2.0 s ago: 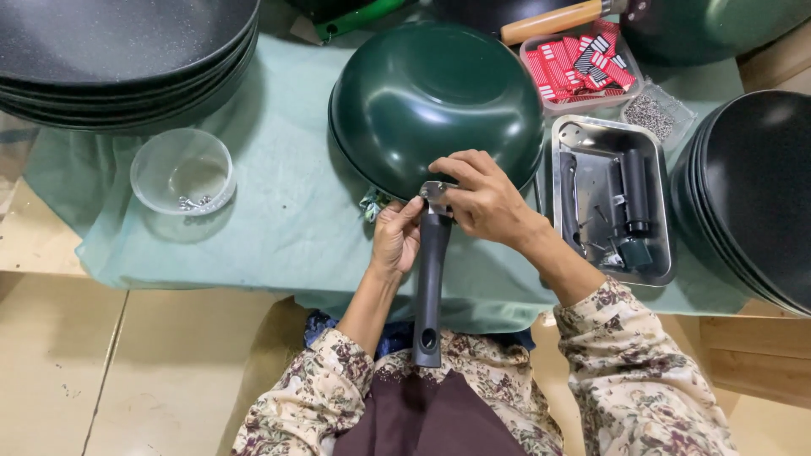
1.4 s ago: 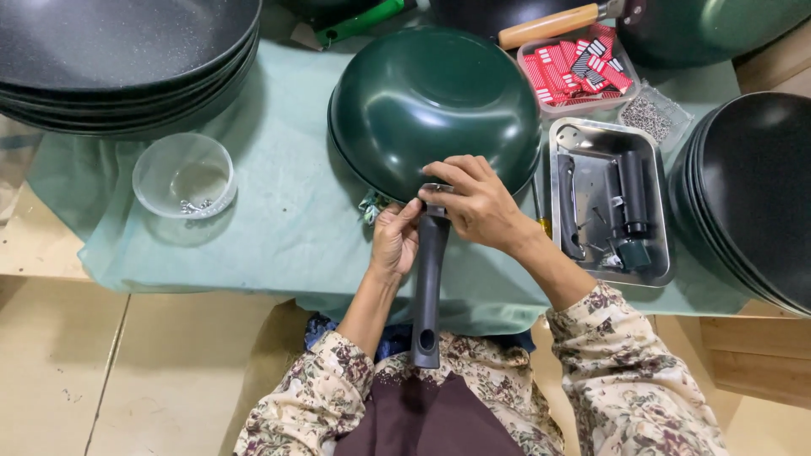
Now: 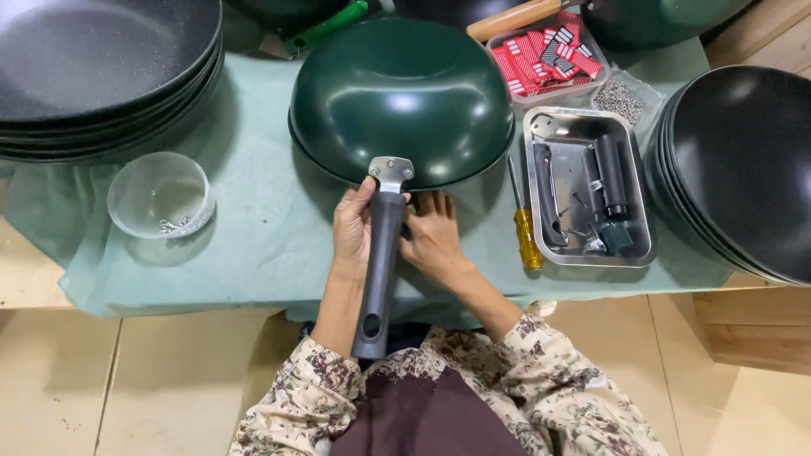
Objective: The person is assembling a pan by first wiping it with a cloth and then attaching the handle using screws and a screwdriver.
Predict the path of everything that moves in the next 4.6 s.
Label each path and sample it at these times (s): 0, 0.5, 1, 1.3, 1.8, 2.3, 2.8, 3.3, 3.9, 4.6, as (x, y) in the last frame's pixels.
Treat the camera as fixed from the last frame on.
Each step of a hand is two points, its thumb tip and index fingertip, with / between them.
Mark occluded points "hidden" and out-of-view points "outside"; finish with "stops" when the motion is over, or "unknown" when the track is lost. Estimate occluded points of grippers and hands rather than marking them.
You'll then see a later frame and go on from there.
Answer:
green wok with dark handle: (402, 101) (402, 103) (402, 107) (401, 104) (399, 97) (398, 111) (423, 144) (438, 149) (433, 113) (408, 118)
green and white patterned rag: (380, 212) (410, 214) (479, 183) (487, 174) (523, 122) (517, 120) hidden hidden (540, 148) (540, 148)
left hand: (376, 178)/(373, 194) (368, 180)/(363, 198) (369, 183)/(365, 200) (364, 177)/(358, 194) (353, 167)/(347, 184) (356, 184)/(350, 203) (329, 230)/(327, 231) (327, 184)/(288, 156) (321, 202)/(319, 225) (345, 207)/(343, 212)
right hand: (391, 227)/(399, 204) (419, 217)/(421, 205) (513, 162)/(514, 158) (475, 180)/(498, 168) (494, 138)/(501, 123) (504, 171)/(508, 138) (538, 142)/(531, 111) (548, 106)/(545, 89) (555, 48)/(562, 46) (525, 124)/(540, 87)

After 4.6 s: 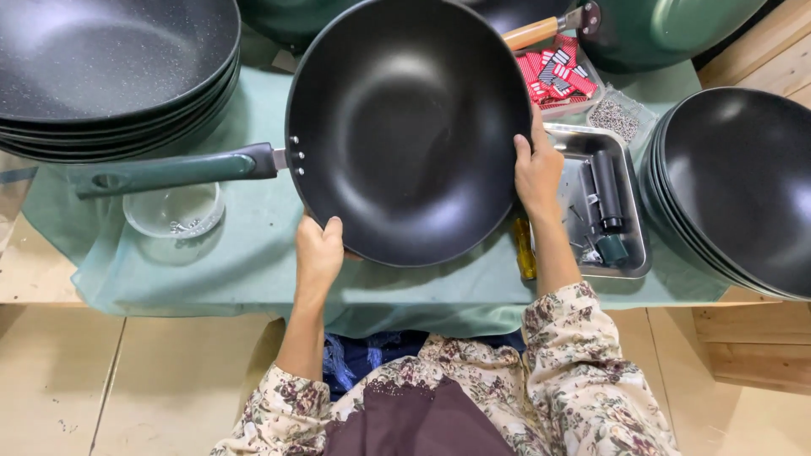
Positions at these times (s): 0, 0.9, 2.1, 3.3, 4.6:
green wok with dark handle: (409, 130) (409, 158) (409, 149) (409, 149) (410, 137)
yellow-handled screwdriver: (522, 238) (522, 238) (522, 238) (502, 315) (398, 99)
left hand: (347, 212)/(345, 218) (326, 215)/(325, 206) (369, 259)/(382, 248) (491, 292)/(509, 282) (298, 153)/(291, 143)
right hand: (521, 139)/(535, 105) (512, 142)/(517, 119) (542, 160)/(547, 135) (512, 339)/(499, 328) (435, 67)/(435, 61)

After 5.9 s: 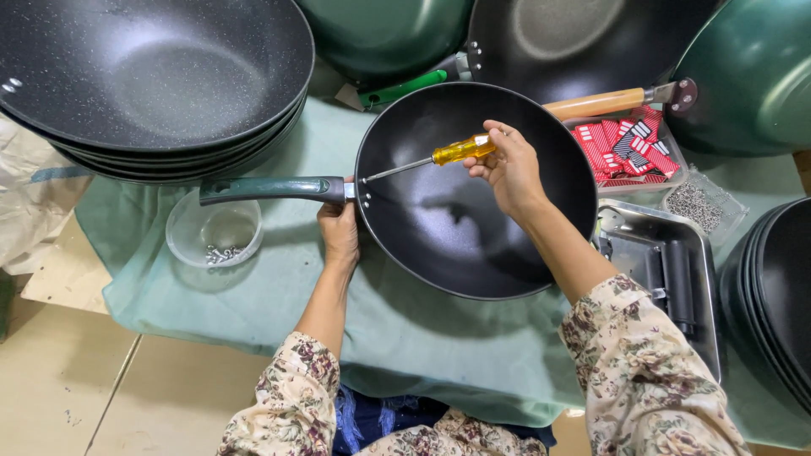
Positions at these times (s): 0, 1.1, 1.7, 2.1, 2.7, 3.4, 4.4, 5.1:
yellow-handled screwdriver: (449, 153) (447, 167) (448, 171) (447, 170) (449, 174) (447, 175) stops
right hand: (494, 130)/(488, 123) (496, 157)/(492, 140) (497, 156)/(492, 147) (495, 164)/(491, 149) (498, 155)/(492, 160) (498, 166)/(496, 153) (497, 160)/(494, 161) (498, 162)/(495, 163)

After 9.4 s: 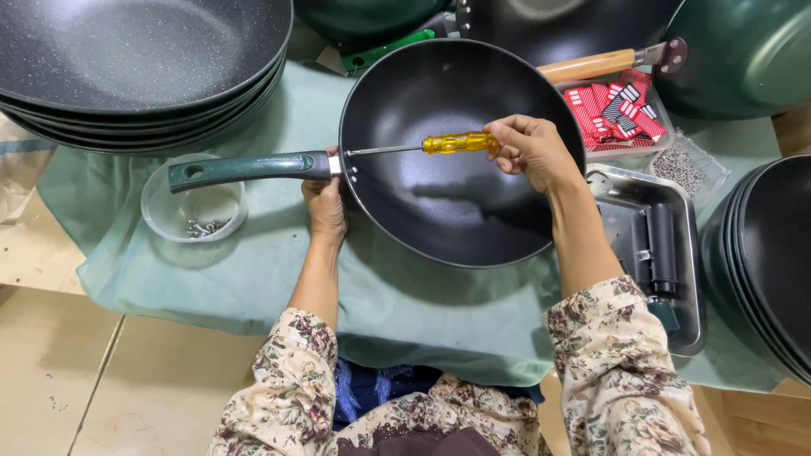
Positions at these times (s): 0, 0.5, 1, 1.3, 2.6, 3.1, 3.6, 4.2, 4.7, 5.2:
left hand: (349, 171)/(337, 150) (348, 171)/(337, 149) (347, 168)/(337, 150) (349, 169)/(338, 149) (349, 166)/(336, 148) (347, 162)/(335, 147) (347, 165)/(337, 149) (344, 156)/(340, 151) (346, 158)/(341, 154) (337, 158)/(335, 146)
right hand: (489, 127)/(487, 129) (490, 131)/(489, 128) (486, 136)/(485, 131) (483, 140)/(483, 129) (489, 132)/(487, 121) (490, 152)/(486, 140) (486, 152)/(486, 140) (481, 136)/(480, 135) (477, 140)/(476, 133) (481, 144)/(478, 146)

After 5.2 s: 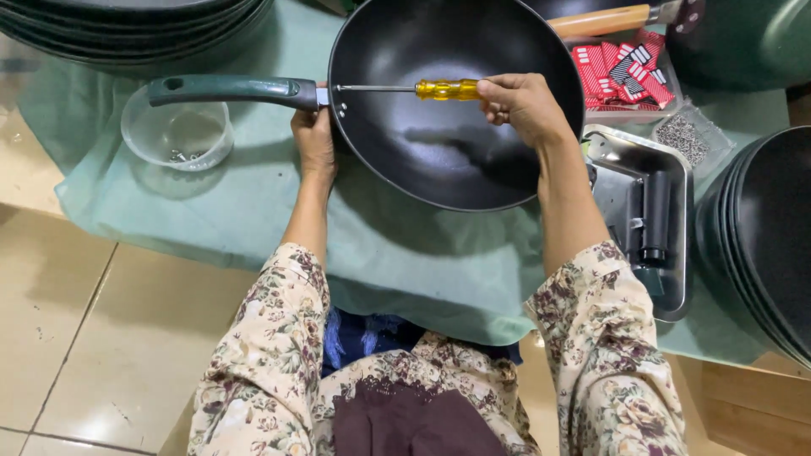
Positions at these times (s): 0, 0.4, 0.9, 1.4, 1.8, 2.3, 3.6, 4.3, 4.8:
left hand: (329, 96)/(328, 84) (327, 93)/(331, 83) (333, 93)/(335, 90) (333, 101)/(334, 94) (332, 101)/(331, 89) (332, 99)/(332, 88) (335, 109)/(333, 108) stops
right hand: (477, 87)/(475, 91) (479, 85)/(473, 73) (481, 79)/(481, 70) (485, 70)/(480, 69) (483, 83)/(480, 69) (482, 86)/(477, 65) (492, 74)/(486, 65) (493, 72)/(485, 64) (489, 88)/(484, 63)

